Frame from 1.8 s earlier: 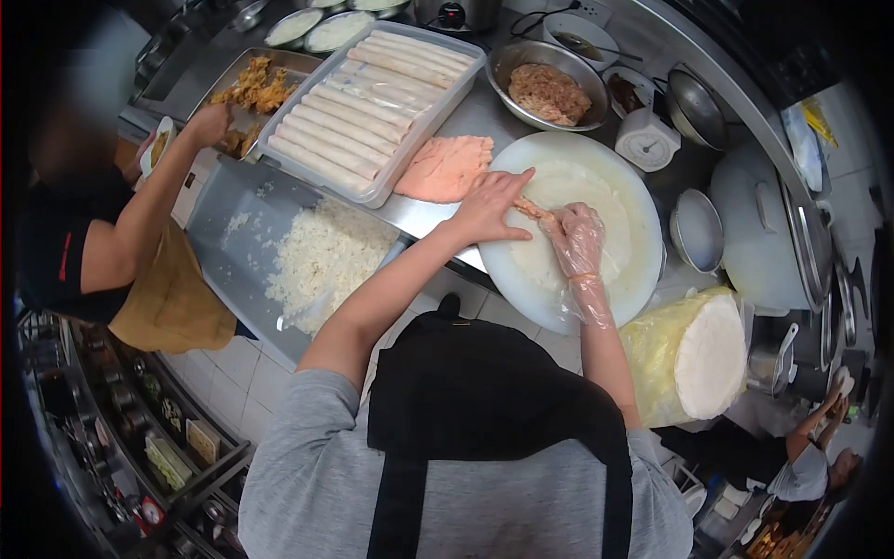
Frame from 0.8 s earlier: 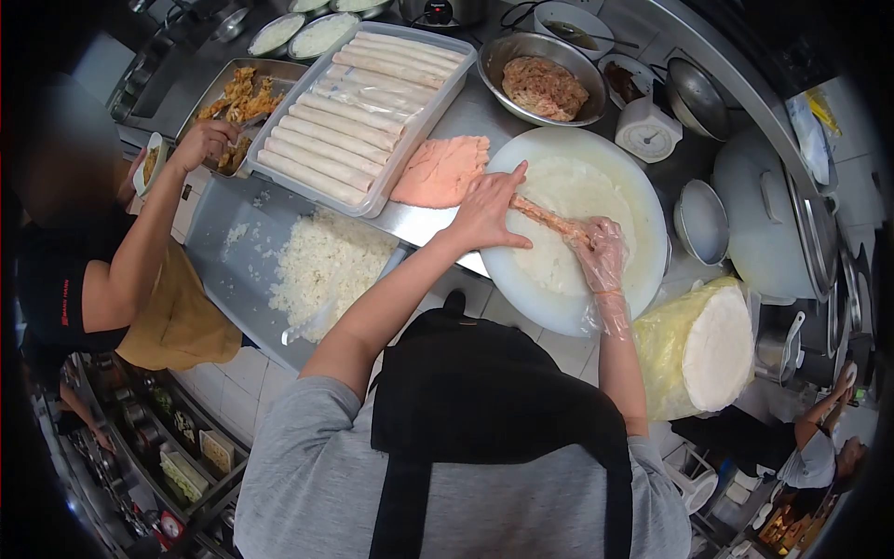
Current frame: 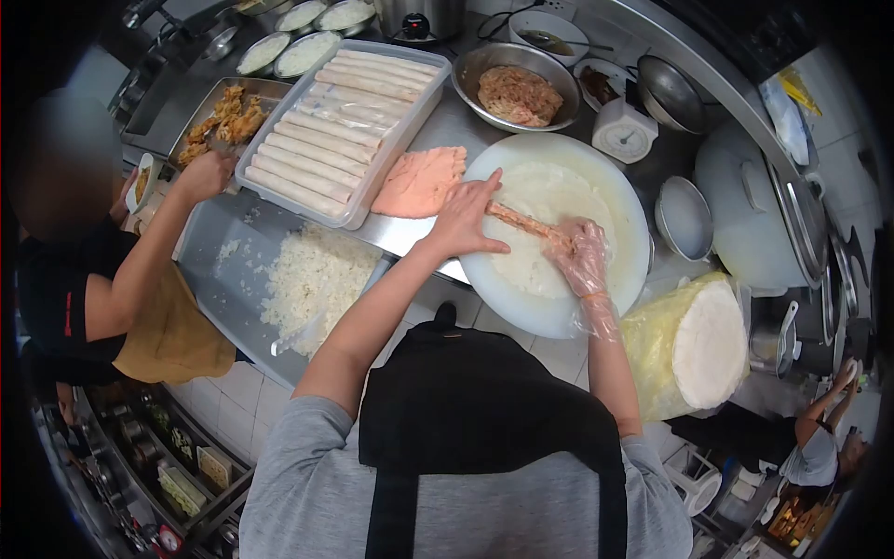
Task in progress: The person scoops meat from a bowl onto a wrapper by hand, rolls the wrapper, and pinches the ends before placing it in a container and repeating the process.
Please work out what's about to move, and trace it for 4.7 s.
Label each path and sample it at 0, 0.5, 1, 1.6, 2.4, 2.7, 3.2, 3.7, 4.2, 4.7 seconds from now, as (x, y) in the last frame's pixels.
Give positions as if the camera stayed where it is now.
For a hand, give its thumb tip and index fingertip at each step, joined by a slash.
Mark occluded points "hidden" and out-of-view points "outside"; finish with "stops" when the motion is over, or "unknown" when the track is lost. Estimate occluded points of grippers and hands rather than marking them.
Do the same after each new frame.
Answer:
right hand: (552, 254)/(564, 224) (561, 251)/(569, 227) (557, 249)/(567, 225) (570, 255)/(578, 228) (572, 256)/(577, 239) (562, 251)/(568, 232) (586, 265)/(597, 233) (572, 257)/(579, 237) (596, 261)/(604, 238) (573, 254)/(576, 238)

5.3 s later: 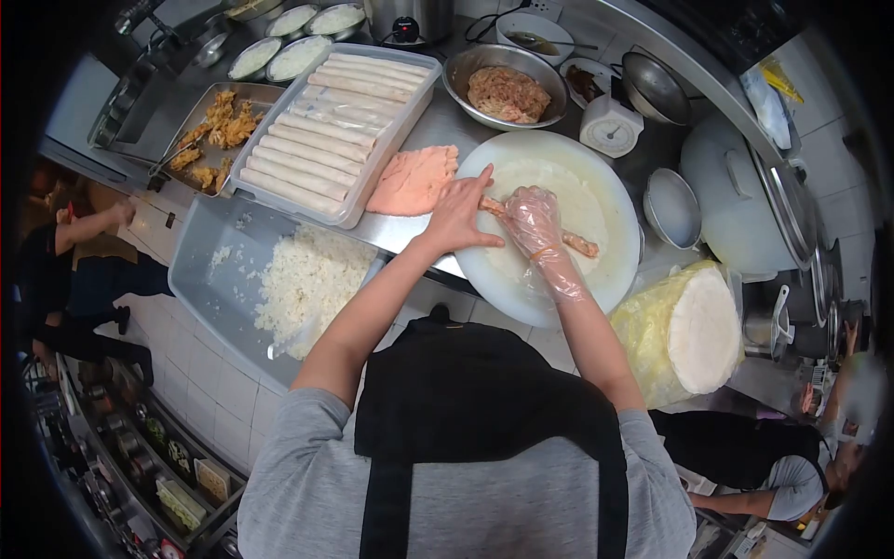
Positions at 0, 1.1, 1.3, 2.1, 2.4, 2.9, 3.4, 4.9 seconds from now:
thin round spring roll wrapper: (545, 221) (545, 221) (545, 221) (542, 221) (544, 221) (549, 206) stops
log of ground meat filling: (539, 226) (542, 226) (540, 224) (540, 224) (541, 227) (545, 220) stops
left hand: (499, 245)/(489, 166) (495, 232)/(495, 169) (523, 285)/(540, 256) (530, 292)/(539, 278) (520, 292)/(525, 281) (556, 227)/(556, 221) (537, 226)/(552, 204) (591, 250)/(592, 232)
right hand: (504, 219)/(510, 211) (584, 256)/(592, 233) (586, 261)/(592, 235) (524, 228)/(530, 217) (488, 215)/(496, 203) (574, 256)/(588, 224) (596, 203)/(599, 198) (584, 191)/(588, 204)

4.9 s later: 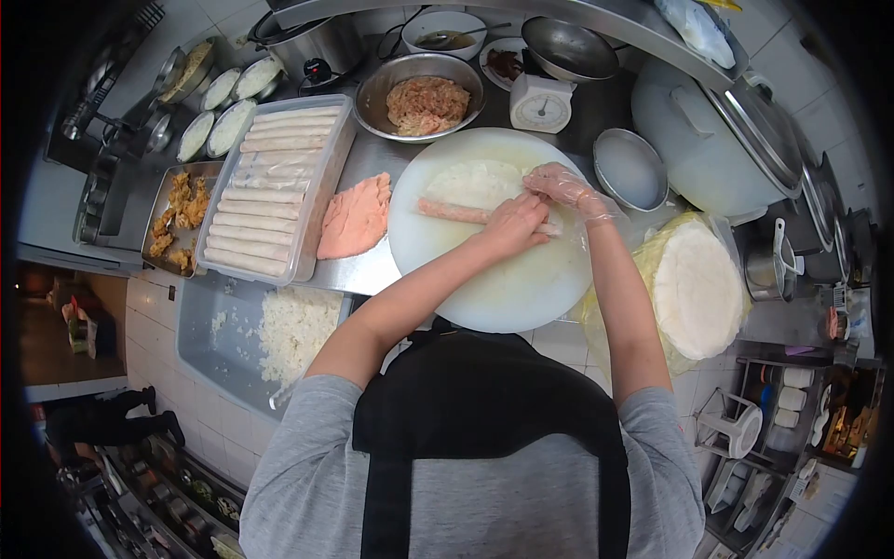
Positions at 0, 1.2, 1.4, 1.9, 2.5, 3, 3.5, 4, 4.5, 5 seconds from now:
thin round spring roll wrapper: (489, 203) (469, 205) (472, 206) (482, 207) (486, 204) (484, 205) (482, 208) (483, 209) (490, 202) (487, 198)
log of ground meat filling: (486, 217) (464, 217) (466, 217) (481, 219) (487, 220) (485, 221) (476, 220) (476, 222) (486, 211) (486, 206)
left hand: (544, 240)/(540, 221) (448, 227)/(445, 209) (452, 229)/(450, 210) (478, 232)/(475, 213) (515, 239)/(510, 219) (554, 246)/(550, 223) (449, 234)/(444, 213) (463, 231)/(462, 213) (450, 208)/(454, 197) (471, 223)/(485, 196)
right hand: (523, 180)/(533, 192) (476, 166)/(488, 173) (478, 167)/(489, 174) (478, 166)/(491, 175) (504, 164)/(514, 176) (502, 164)/(505, 173) (525, 241)/(531, 224) (521, 238)/(523, 221) (541, 213)/(542, 208) (531, 217)/(525, 200)

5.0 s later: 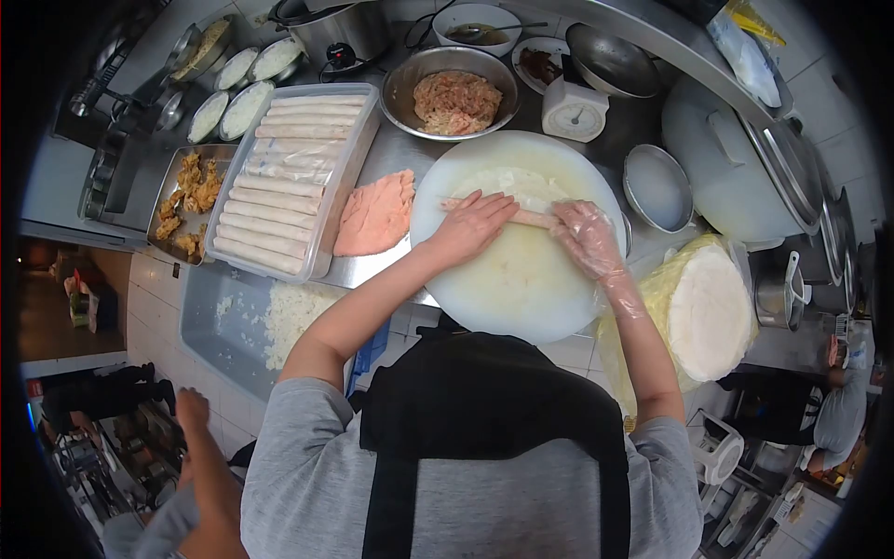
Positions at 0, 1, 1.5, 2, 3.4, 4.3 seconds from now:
thin round spring roll wrapper: (514, 205) (516, 203) (513, 234) (515, 238) (515, 237) (492, 234)
left hand: (497, 231)/(514, 205) (496, 209)/(517, 201) (526, 288)/(529, 240) (527, 288)/(528, 240) (522, 284)/(514, 235) (507, 287)/(496, 239)
right hand: (560, 231)/(555, 214) (555, 223)/(555, 208) (600, 213)/(602, 205) (648, 193)/(664, 193) (657, 201)/(675, 196) (504, 224)/(516, 204)

